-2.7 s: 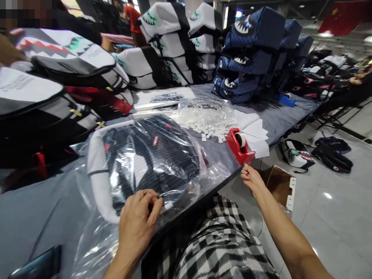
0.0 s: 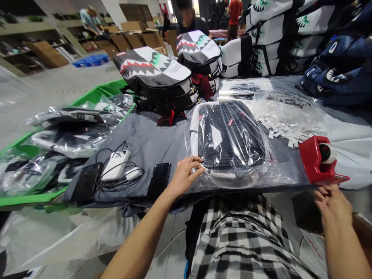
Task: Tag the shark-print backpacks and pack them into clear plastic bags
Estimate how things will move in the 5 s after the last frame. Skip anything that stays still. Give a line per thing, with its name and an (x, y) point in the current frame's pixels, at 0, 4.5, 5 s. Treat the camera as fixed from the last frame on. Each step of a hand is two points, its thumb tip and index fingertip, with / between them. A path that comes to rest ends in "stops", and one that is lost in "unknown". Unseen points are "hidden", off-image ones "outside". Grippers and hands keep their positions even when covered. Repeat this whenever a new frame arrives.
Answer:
black and white shark-print backpack: (153, 71) (212, 147) (223, 143)
left hand: (203, 169)/(202, 173) (170, 156)/(179, 155) (227, 187)/(231, 167)
right hand: (330, 181)/(333, 194) (243, 190)/(244, 182) (270, 153)/(269, 152)

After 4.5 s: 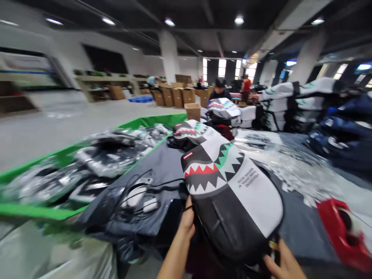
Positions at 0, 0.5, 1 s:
black and white shark-print backpack: (231, 194) (240, 193) (237, 193)
left hand: (192, 196)/(198, 195) (246, 244)/(252, 220) (232, 236)/(248, 220)
right hand: (264, 251)/(262, 241) (287, 209)/(285, 206) (285, 193)/(281, 190)

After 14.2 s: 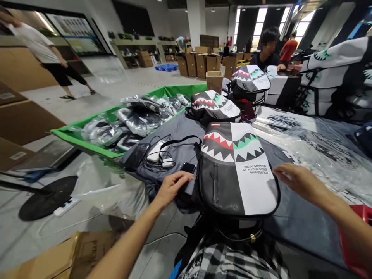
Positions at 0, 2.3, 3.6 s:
black and white shark-print backpack: (237, 172) (241, 170) (246, 172)

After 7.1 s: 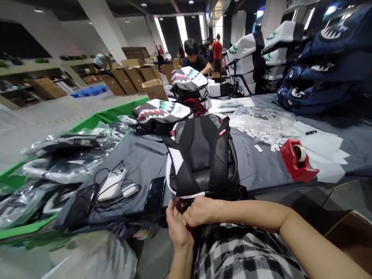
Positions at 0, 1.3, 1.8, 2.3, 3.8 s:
black and white shark-print backpack: (201, 157) (201, 146) stops
thin white paper sheet: hidden (314, 155) (315, 156) (326, 152) (192, 199)
right hand: (185, 213)/(189, 216) (321, 156)/(322, 162) (315, 158)/(321, 166) (338, 144)/(341, 150) (206, 196)/(206, 198)

